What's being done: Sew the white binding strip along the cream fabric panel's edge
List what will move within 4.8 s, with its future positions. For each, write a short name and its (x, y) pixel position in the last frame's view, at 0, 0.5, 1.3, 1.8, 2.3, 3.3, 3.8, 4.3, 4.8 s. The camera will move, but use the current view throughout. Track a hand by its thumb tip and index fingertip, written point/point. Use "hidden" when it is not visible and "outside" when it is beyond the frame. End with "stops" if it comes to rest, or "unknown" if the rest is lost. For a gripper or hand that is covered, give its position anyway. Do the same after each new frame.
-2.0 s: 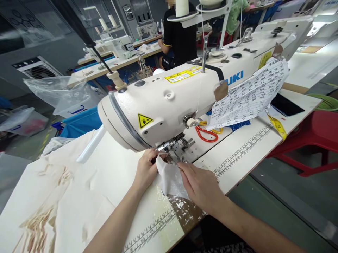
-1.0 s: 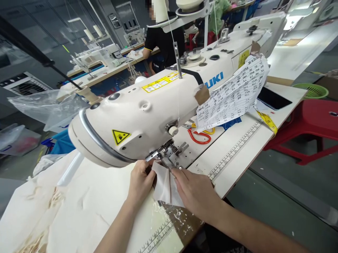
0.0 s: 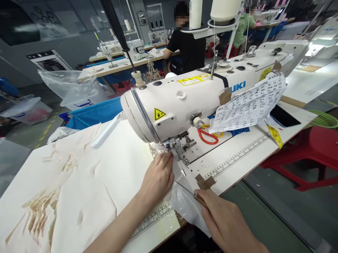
cream fabric panel: (183, 197) (185, 195) (184, 185) (179, 176) (171, 175) (158, 153) (158, 152) (154, 148) (154, 147)
wooden-handled awl: (196, 197) (194, 194) (188, 185) (184, 180) (182, 177) (203, 176) (204, 175) (193, 178) (173, 165)
white binding strip: (189, 179) (189, 179) (189, 179) (189, 179) (189, 179) (186, 186) (187, 185) (173, 179) (166, 163)
left hand: (170, 167)/(174, 156) (171, 169)/(174, 155) (176, 176)/(177, 159) (172, 170)/(174, 156) (162, 164)/(168, 155) (176, 173)/(175, 158) (178, 175)/(176, 159) (175, 170)/(174, 155) (169, 167)/(173, 154)
right hand: (206, 203)/(194, 197) (203, 198)/(190, 191) (197, 190)/(187, 185) (192, 184)/(181, 179) (187, 183)/(180, 181) (201, 178)/(197, 177) (202, 178)/(196, 171) (191, 180)/(185, 173) (177, 174)/(172, 168)

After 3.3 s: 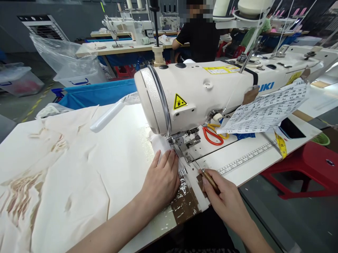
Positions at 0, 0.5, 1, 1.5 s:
cream fabric panel: (161, 146) (161, 145) (157, 140) (157, 139)
wooden-handled awl: (206, 176) (207, 176) (197, 178) (176, 161)
white binding strip: (196, 187) (197, 187) (186, 179) (175, 159)
left hand: (177, 170)/(178, 155) (179, 172)/(179, 156) (177, 166)/(176, 151) (171, 162)/(176, 149)
right hand: (205, 178)/(199, 177) (205, 178)/(199, 171) (196, 179)/(189, 171) (180, 171)/(174, 164)

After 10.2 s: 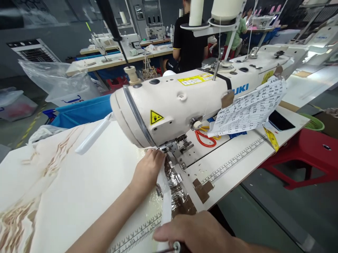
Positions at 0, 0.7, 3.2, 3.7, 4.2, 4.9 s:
cream fabric panel: (165, 195) (171, 172) (197, 220) (190, 219) (186, 214) (179, 200)
wooden-handled awl: hidden hidden (212, 215) (207, 215) (199, 198) (187, 182)
left hand: (158, 158)/(165, 157) (162, 160)/(164, 158) (160, 169)/(170, 158) (159, 168)/(169, 157) stops

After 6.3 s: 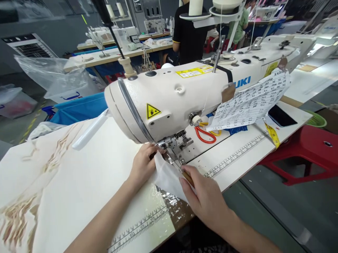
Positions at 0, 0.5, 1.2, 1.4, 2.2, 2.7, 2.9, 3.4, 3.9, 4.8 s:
cream fabric panel: (168, 179) (166, 173) (166, 173) (165, 173) (165, 174) (166, 174) (165, 174) (164, 173) (166, 175) (179, 197)
wooden-handled awl: (185, 175) (174, 160) (174, 161) (173, 161) (172, 158) (171, 158) (171, 158) (170, 157) (172, 160) (191, 204)
left hand: (162, 151)/(162, 154) (162, 151)/(160, 156) (162, 150)/(160, 157) (162, 150)/(160, 157) (162, 151)/(161, 154) (162, 153)/(161, 153) (159, 154)/(160, 152) (160, 151)/(157, 155) (158, 154)/(161, 154) (165, 170)/(170, 156)
right hand: (183, 180)/(179, 171) (180, 169)/(175, 162) (180, 169)/(174, 162) (180, 170)/(174, 163) (178, 168)/(174, 161) (178, 168)/(174, 160) (178, 168)/(174, 160) (178, 168)/(175, 161) (179, 168)/(176, 160) (201, 206)/(186, 196)

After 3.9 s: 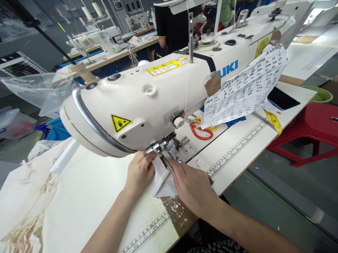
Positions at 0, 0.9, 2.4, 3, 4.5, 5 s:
cream fabric panel: (164, 180) (178, 203) (175, 185) (165, 184) (146, 158) (141, 154)
wooden-handled awl: (168, 164) (191, 210) (178, 187) (176, 187) (199, 182) (187, 189)
white binding strip: hidden (180, 172) (180, 172) (180, 172) (193, 191) (183, 188)
left hand: (153, 159)/(157, 158) (162, 175)/(165, 159) (165, 178)/(165, 160) (154, 169)/(158, 156) (170, 180)/(168, 163) (167, 174)/(164, 158)
right hand: (176, 171)/(172, 162) (202, 210)/(185, 201) (187, 190)/(176, 185) (183, 191)/(172, 186) (197, 185)/(190, 181) (185, 189)/(173, 182)

